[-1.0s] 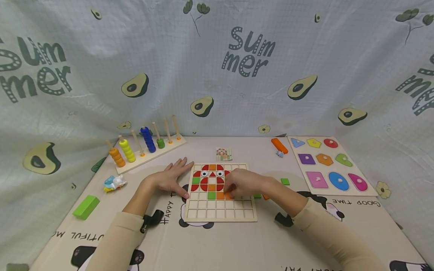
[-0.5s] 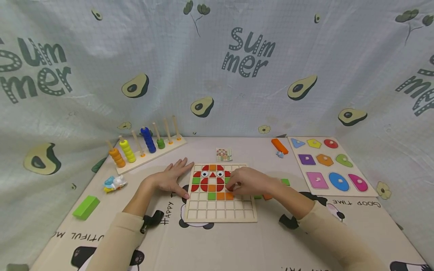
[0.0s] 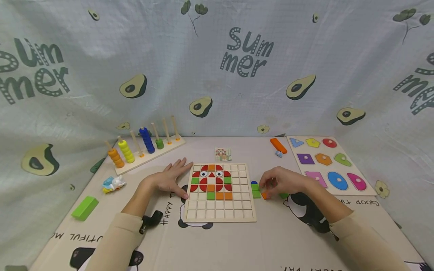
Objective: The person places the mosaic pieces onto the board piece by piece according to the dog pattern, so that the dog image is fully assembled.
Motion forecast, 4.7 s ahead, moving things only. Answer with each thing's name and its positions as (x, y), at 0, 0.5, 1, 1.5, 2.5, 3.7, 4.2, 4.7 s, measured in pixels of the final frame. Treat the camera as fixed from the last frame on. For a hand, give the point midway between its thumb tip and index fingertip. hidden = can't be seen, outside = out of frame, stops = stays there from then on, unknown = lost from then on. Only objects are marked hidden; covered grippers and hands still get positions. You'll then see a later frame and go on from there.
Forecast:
dark green quarter-circle tile: hidden hidden hidden hidden hidden (259, 180) (236, 194) (236, 196)
right hand: (259, 192) (261, 194) (253, 189) (251, 188) (247, 183) (255, 181) (231, 194) (242, 179)

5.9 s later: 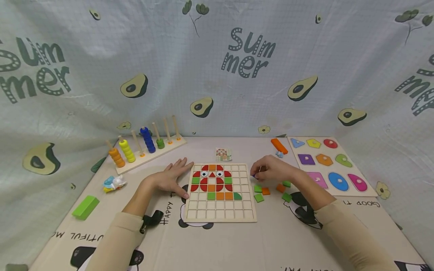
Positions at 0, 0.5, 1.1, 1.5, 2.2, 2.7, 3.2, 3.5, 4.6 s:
blue half-moon tile: (255, 177) (245, 192) (244, 197) stops
light green square tile: (258, 188) hidden hidden hidden (256, 187) (254, 183) (212, 200) (211, 204) (211, 204)
right hand: (250, 177) (242, 191) (240, 198) (240, 198) (252, 188) (248, 185) (209, 199) (206, 205) (260, 187)

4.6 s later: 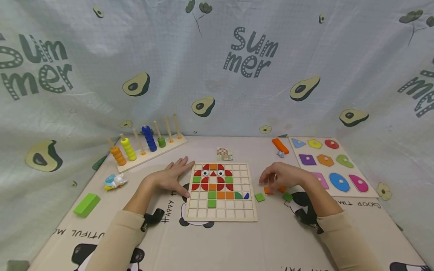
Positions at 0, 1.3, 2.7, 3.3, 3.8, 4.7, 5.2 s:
orange square tile: (268, 190) (228, 192) (221, 204) stops
orange square tile: (282, 189) hidden hidden (281, 188) (273, 180) (230, 202) (230, 204)
right hand: (261, 187) (226, 190) (244, 184) (276, 189) (268, 178) (225, 200) (224, 203)

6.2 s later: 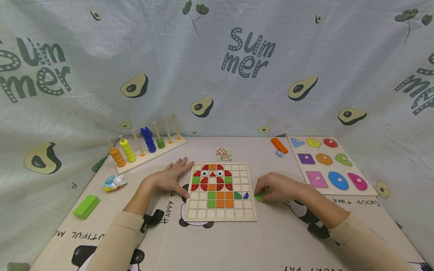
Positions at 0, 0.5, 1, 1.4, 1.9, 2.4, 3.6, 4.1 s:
light green square tile: (259, 197) (243, 201) (239, 204) stops
light green square tile: (288, 182) (288, 182) (288, 182) (288, 182) (288, 182) (288, 181) (211, 212) (210, 213)
right hand: (254, 199) (239, 203) (234, 208) (235, 207) (274, 179) (283, 183) (205, 211) (204, 214)

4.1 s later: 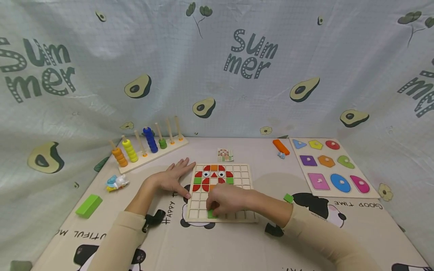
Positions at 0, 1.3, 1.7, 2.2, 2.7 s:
light green square tile: (288, 198) (285, 196) (272, 190) (250, 185) (240, 212)
right hand: (206, 215) (280, 198) (268, 191) (245, 186) (236, 212)

